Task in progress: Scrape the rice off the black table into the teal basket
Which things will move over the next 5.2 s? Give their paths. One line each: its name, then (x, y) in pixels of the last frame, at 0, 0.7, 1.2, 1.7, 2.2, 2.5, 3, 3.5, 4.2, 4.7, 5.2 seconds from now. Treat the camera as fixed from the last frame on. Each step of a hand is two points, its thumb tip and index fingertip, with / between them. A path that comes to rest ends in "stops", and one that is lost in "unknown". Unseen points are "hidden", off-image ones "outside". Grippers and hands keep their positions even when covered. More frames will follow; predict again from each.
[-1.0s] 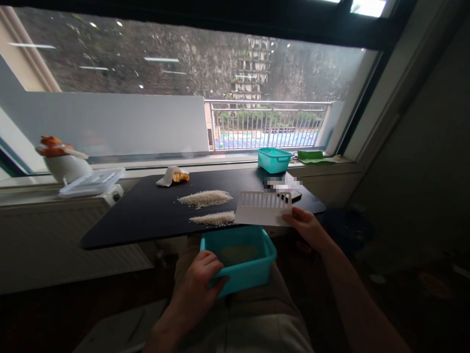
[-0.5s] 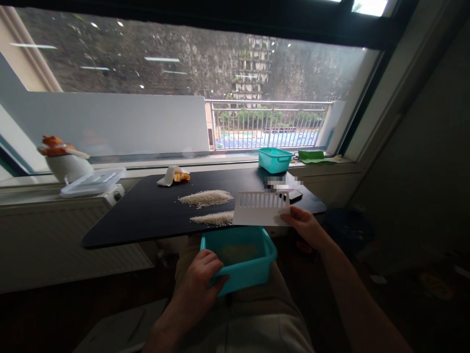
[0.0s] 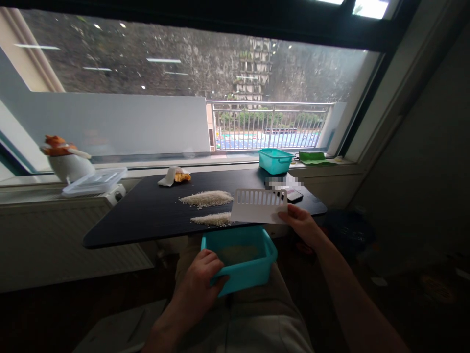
white slotted plastic scraper: (260, 206) (255, 209) (253, 207) (250, 209) (248, 207) (247, 210) (246, 207) (241, 208) (232, 207) (255, 207) (258, 209)
right hand: (278, 213)/(274, 209) (273, 215)/(269, 212) (271, 214)/(268, 209) (268, 214)/(264, 211) (266, 214)/(263, 211) (265, 215)/(262, 211) (263, 213)/(260, 210) (259, 214)/(256, 210) (251, 213)/(248, 209) (272, 213)/(270, 209) (277, 214)/(272, 210)

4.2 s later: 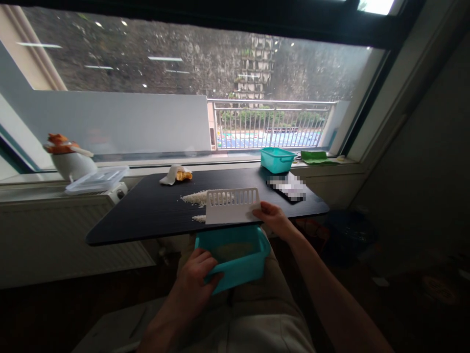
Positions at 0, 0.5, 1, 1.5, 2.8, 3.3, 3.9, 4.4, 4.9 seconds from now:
white slotted plastic scraper: (233, 206) (255, 206) (258, 208) (254, 207) (250, 207) (260, 206) (270, 208) (270, 213) (268, 209)
left hand: (220, 270)/(214, 281) (226, 273)/(221, 283) (226, 273)/(222, 282) (226, 273)/(221, 283) (224, 272)/(218, 282) (209, 276)/(211, 273) (216, 275)/(213, 262) (215, 276)/(206, 279) (219, 281)/(209, 281)
right hand: (252, 212)/(248, 208) (273, 212)/(270, 208) (277, 214)/(273, 209) (273, 214)/(269, 211) (267, 214)/(264, 210) (276, 217)/(274, 212) (283, 221)/(283, 212) (285, 226)/(283, 225) (286, 221)/(283, 220)

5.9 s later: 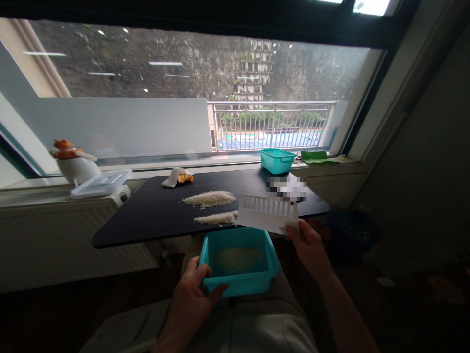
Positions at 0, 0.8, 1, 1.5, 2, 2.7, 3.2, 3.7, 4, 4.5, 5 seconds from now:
white slotted plastic scraper: (268, 214) (261, 210) (262, 212) (261, 210) (254, 209) (245, 202) (254, 201) (231, 199) (240, 198) (242, 188) (239, 192)
right hand: (286, 224)/(283, 224) (278, 218)/(276, 218) (279, 220)/(277, 219) (278, 219)/(276, 219) (272, 217)/(270, 218) (261, 211)/(259, 210) (268, 209)/(266, 210) (249, 203)/(248, 203) (256, 202)/(254, 199) (256, 193)/(254, 188) unknown

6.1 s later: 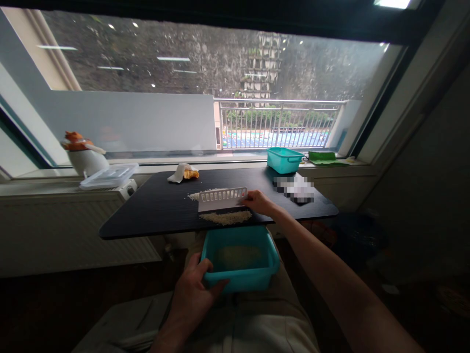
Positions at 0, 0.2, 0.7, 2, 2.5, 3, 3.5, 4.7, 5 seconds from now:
teal plastic basket: (240, 258) (240, 258) (241, 255) (251, 257) (243, 258) (239, 258) stops
white slotted plastic scraper: (222, 200) (219, 203) (268, 192) (283, 206) (274, 213) (269, 212) (263, 214) (254, 208) (256, 210)
narrow pile of white rice: (226, 217) (226, 217) (213, 217) stops
left hand: (222, 277)/(211, 278) (222, 277)/(212, 277) (225, 273)/(215, 274) (234, 276)/(222, 277) (229, 276)/(214, 279) (222, 277)/(209, 278) (219, 277)/(208, 278) stops
right hand: (236, 200)/(235, 195) (235, 202)/(233, 197) (283, 200)/(285, 203) (303, 216)/(298, 213) (294, 222)/(290, 219) (288, 222)/(284, 221) (282, 222)/(278, 222) (272, 216)/(269, 217) (275, 217)/(271, 217)

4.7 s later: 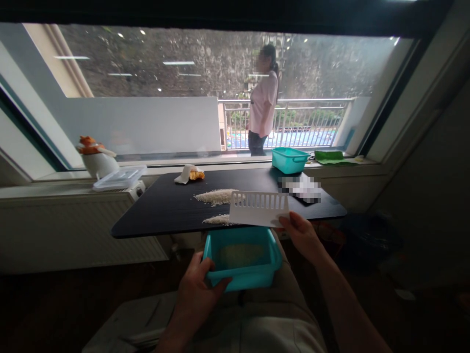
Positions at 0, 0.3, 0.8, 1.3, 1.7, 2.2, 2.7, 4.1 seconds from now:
white slotted plastic scraper: (259, 209) (261, 211) (263, 209) (277, 211) (269, 211) (267, 209) (263, 207) (250, 210)
right hand: (278, 218)/(274, 218) (281, 218)/(276, 218) (284, 217)/(278, 214) (299, 218)/(294, 217) (289, 217)/(285, 214) (287, 215)/(281, 212) (282, 215)/(277, 212) (270, 215)/(265, 213)

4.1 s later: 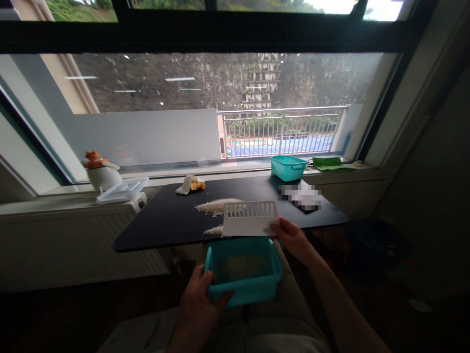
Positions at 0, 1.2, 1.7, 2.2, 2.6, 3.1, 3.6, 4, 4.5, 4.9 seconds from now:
teal plastic basket: (243, 271) (263, 270) (263, 270) (261, 270) (261, 269) (257, 270) (255, 270) (254, 269) (252, 268) (250, 267)
white slotted plastic scraper: (251, 219) (284, 214) (287, 218) (282, 211) (283, 212) (286, 221) (283, 218) (280, 219) (278, 216) (273, 216)
left hand: (227, 289)/(216, 289) (246, 287)/(235, 286) (246, 288)/(234, 288) (245, 287)/(233, 286) (245, 288)/(233, 286) (241, 287)/(229, 287) (240, 287)/(229, 287) (239, 287)/(228, 287) (237, 286)/(225, 287) (235, 285)/(224, 286)
right hand: (271, 224)/(266, 222) (303, 221)/(298, 217) (307, 226)/(302, 223) (298, 218)/(295, 218) (301, 221)/(297, 218) (308, 228)/(304, 228) (303, 228)/(300, 227) (300, 226)/(296, 224) (298, 226)/(293, 224) (293, 225)/(288, 222)

